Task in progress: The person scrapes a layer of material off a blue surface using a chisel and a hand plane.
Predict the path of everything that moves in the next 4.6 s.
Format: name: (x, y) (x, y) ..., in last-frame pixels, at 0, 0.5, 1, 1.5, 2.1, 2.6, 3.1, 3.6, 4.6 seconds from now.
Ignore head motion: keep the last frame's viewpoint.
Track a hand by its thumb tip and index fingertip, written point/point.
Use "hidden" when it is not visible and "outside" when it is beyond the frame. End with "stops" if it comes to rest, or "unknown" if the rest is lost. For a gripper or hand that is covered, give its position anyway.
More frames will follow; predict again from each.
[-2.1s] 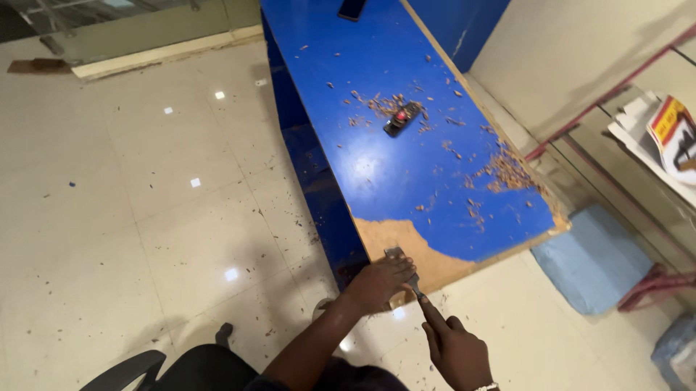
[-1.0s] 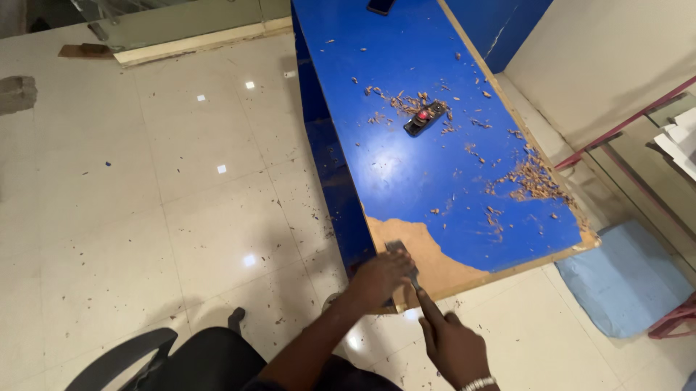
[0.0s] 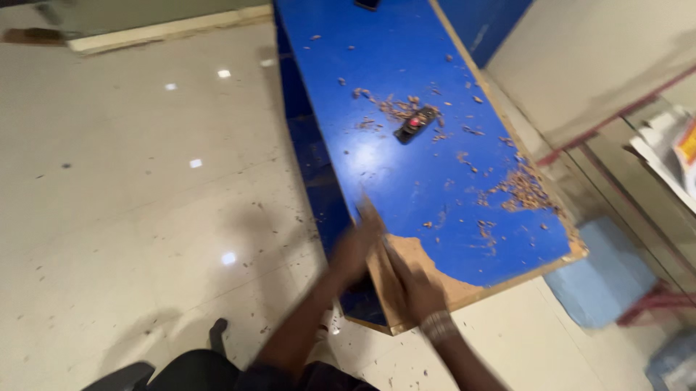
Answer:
wide metal chisel with dark handle: (384, 241) (403, 293) (402, 280) (398, 279) (381, 265) (376, 258) (391, 286) (382, 288) (383, 282)
left hand: (371, 232)/(379, 236) (395, 295)/(399, 276) (393, 275)/(395, 258) (387, 278)/(391, 258) (376, 255)/(381, 253) (369, 251)/(375, 237) (381, 277)/(387, 263) (377, 282)/(382, 266) (374, 274)/(381, 261)
right hand: (398, 276)/(393, 249) (414, 334)/(411, 296) (412, 320)/(408, 285) (408, 314)/(402, 278) (386, 305)/(389, 273) (385, 295)/(386, 265) (397, 326)/(397, 290) (387, 322)/(387, 290) (386, 317)/(386, 288)

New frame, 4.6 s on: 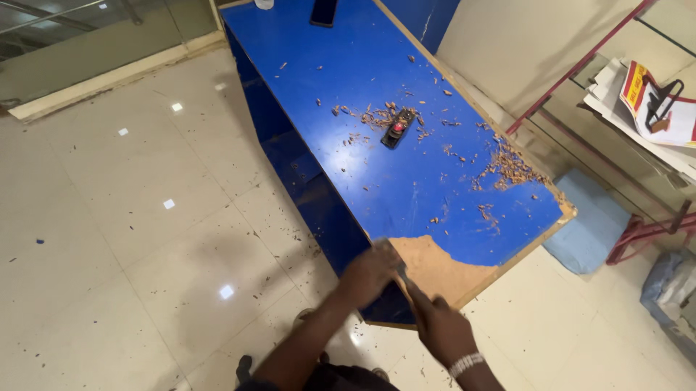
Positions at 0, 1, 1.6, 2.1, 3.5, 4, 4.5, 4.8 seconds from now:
wide metal chisel with dark handle: (403, 278) (397, 283) (401, 280) (402, 260) (403, 256) (417, 283) (406, 281) (406, 274)
left hand: (393, 272)/(397, 259) (391, 278)/(394, 265) (396, 278)/(398, 261) (393, 259)/(402, 250) (393, 245)/(399, 237) (404, 282)/(407, 262) (399, 272)/(401, 257) (393, 272)/(396, 258)
right hand: (414, 311)/(408, 283) (404, 317)/(402, 289) (408, 312)/(406, 284) (413, 297)/(409, 273) (417, 284)/(412, 257) (425, 322)/(422, 290) (420, 314)/(414, 281) (420, 312)/(414, 280)

